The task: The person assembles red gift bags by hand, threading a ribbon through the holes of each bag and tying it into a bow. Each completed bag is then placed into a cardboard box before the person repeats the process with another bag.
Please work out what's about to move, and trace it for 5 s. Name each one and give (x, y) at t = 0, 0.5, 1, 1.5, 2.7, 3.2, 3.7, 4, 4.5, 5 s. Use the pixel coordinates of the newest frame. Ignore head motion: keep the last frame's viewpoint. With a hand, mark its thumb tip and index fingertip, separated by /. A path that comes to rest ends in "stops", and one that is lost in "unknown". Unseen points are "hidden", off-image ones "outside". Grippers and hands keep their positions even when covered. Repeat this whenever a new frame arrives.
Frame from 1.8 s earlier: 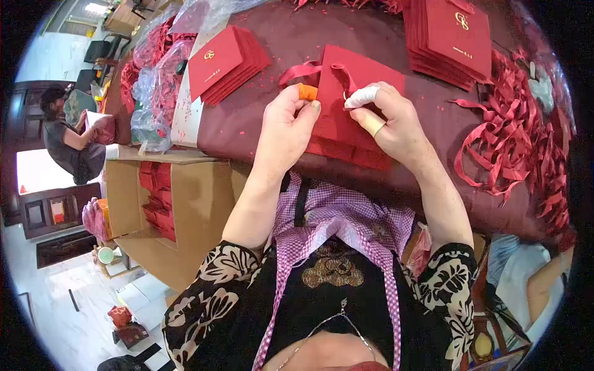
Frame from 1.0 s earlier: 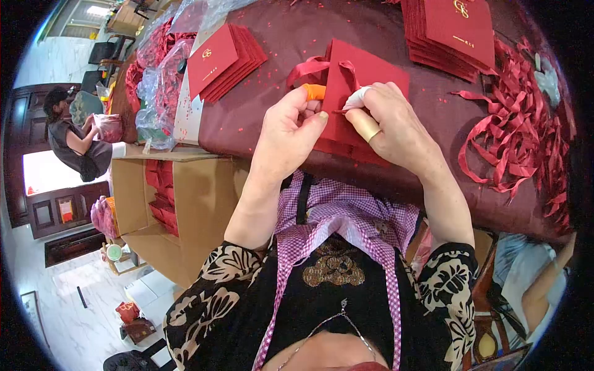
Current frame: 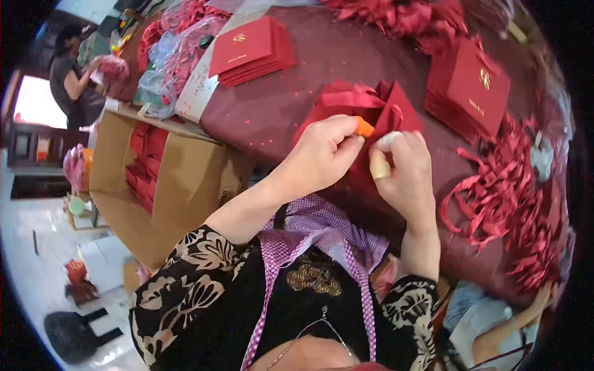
red gift bag with gold logo: (373, 117) (364, 126) (344, 204) (323, 244) (347, 201) (322, 137) outside (397, 22) (385, 40) (384, 50)
red satin ribbon: (367, 99) (324, 113) (293, 135) (308, 217) (326, 129) (282, 95) hidden hidden hidden hidden
left hand: (359, 138)/(364, 131) (339, 159)/(340, 153) (320, 188)/(319, 184) (308, 186)/(306, 192) (329, 187)/(333, 129) (270, 105)/(277, 91) (254, 100)/(258, 98) (262, 103)/(263, 104) (262, 106)/(264, 107) (263, 108)/(264, 109)
right hand: (378, 150)/(384, 152) (361, 154)/(364, 153) (311, 182)/(319, 149) (298, 211)/(321, 195) (330, 154)/(353, 149) (320, 202)/(309, 149) (421, 44)/(411, 16) (410, 43)/(400, 22) (401, 64)/(384, 39) (390, 78)/(379, 50)

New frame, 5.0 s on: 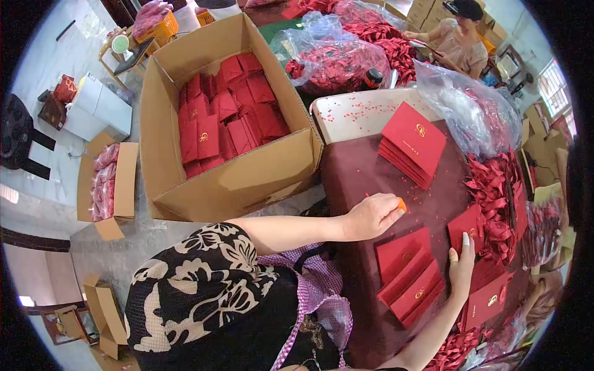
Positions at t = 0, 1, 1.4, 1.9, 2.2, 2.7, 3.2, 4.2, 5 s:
red gift bag with gold logo: (414, 292) (414, 292) (416, 296) (413, 285) (412, 282) (411, 278) (402, 273) (403, 272) (405, 268)
red satin ribbon: hidden (415, 350) (423, 346) (405, 348) (405, 349) (416, 337) (432, 322) stops
left hand: (401, 213)/(397, 211) (430, 284)/(430, 263) (418, 280)/(432, 256) (415, 265)/(423, 250) (417, 261)/(420, 245) (418, 257)/(419, 246) (405, 259)/(403, 245) (405, 255)/(408, 244) (400, 246)/(408, 234)
right hand: (454, 252)/(467, 232) (424, 362)/(431, 359) (403, 346)/(414, 345) (441, 324)/(452, 313) (442, 323)/(446, 320) (438, 293)/(443, 286) (418, 279)/(424, 274) (423, 283)/(428, 278) (417, 287)/(426, 283)

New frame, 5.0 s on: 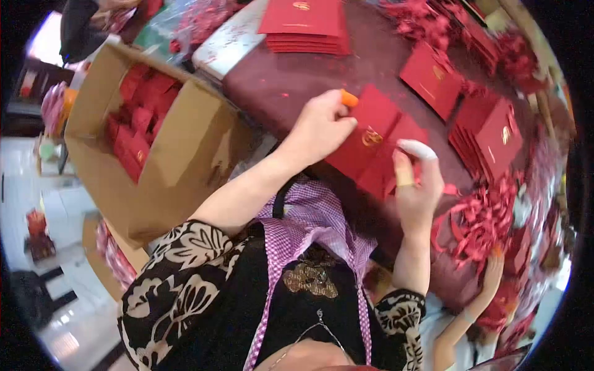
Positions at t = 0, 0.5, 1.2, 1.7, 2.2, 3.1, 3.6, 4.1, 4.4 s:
red gift bag with gold logo: (376, 143) (376, 149) (376, 149) (363, 171) (366, 179) (371, 180) (363, 200) (348, 196) (343, 191)
red satin ribbon: (447, 189) (437, 185) (438, 188) (437, 193) (436, 193) (399, 193) (404, 211) (392, 215) (356, 139)
left hand: (349, 122)/(350, 105) (355, 129)/(357, 112) (352, 134)/(363, 117) (365, 133)/(363, 125) (367, 143)/(366, 136) (367, 146)/(363, 142) (369, 159)/(367, 153) (361, 157)/(356, 152) (324, 90)/(326, 95)
right hand: (396, 155)/(404, 145) (379, 138)/(386, 136) (381, 138)/(387, 136) (385, 136)/(387, 135) (380, 143)/(387, 143) (394, 152)/(404, 140) (392, 144)/(383, 125) (389, 164)/(387, 152) (395, 171)/(390, 161)

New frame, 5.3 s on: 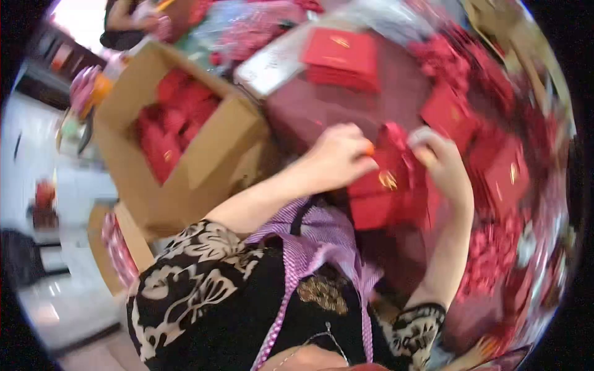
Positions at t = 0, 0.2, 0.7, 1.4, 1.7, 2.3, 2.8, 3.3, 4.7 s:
red gift bag with gold logo: (382, 185) (380, 185) (371, 169) (372, 169) (373, 161) (371, 156) (376, 153) (375, 149) (380, 154)
red satin ribbon: (399, 148) (397, 147) (383, 152) (394, 153) (393, 156) (390, 155) (393, 137) (390, 128) (373, 116)
left hand: (371, 164)/(365, 154) (368, 158)/(361, 155) (351, 142)/(343, 145) (352, 146)/(344, 146) (348, 143)/(343, 137) (344, 139)/(345, 134) (343, 147)/(354, 139) (347, 155)/(359, 143) (359, 168)/(356, 159)
right hand: (418, 146)/(414, 144) (421, 145)/(417, 129) (407, 215)/(392, 199) (395, 205)/(394, 199) (430, 193)/(430, 180) (408, 216)/(403, 206) (391, 180)/(394, 169) (367, 165)/(375, 159) (374, 171)/(382, 167)

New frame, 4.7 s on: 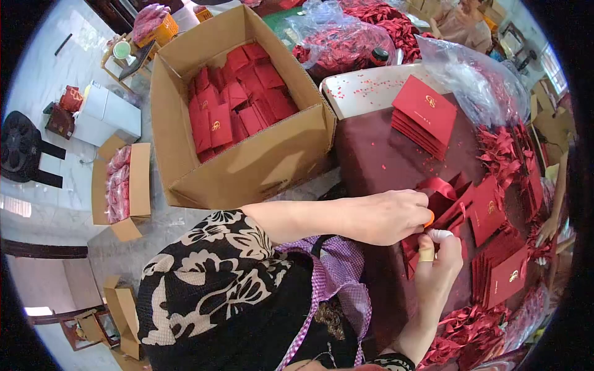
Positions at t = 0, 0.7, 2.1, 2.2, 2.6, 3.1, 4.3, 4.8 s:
red gift bag with gold logo: (436, 227) (404, 271) (421, 270) (430, 259) (409, 232) (410, 226) (410, 219) (416, 214)
red satin ribbon: hidden hidden hidden hidden (447, 329) (443, 326) (472, 237) (461, 251)
left hand: (415, 231)/(418, 224) (413, 244)/(410, 235) (418, 251)/(424, 241) (423, 232)/(426, 222) (418, 196)/(417, 193) (415, 191)/(419, 186) (406, 189)/(411, 182) (409, 179)/(416, 175)
right hand: (424, 238)/(431, 237) (421, 243)/(435, 226) (451, 240)/(442, 233) (467, 237)/(464, 227) (480, 320)/(487, 313) (419, 333)/(427, 334) (451, 263)/(456, 250) (490, 262)/(492, 254)

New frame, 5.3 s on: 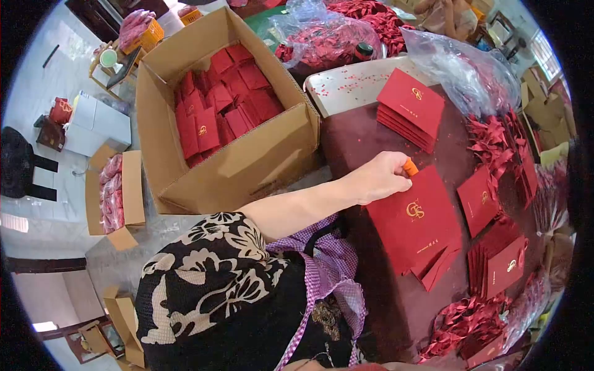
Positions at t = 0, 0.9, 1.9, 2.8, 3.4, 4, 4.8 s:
red gift bag with gold logo: (410, 224) (417, 248) (419, 253) (404, 266) (394, 262) (410, 243) (405, 233)
red satin ribbon: (452, 264) (447, 294) (452, 293) (441, 305) (440, 298) (440, 304) (443, 284)

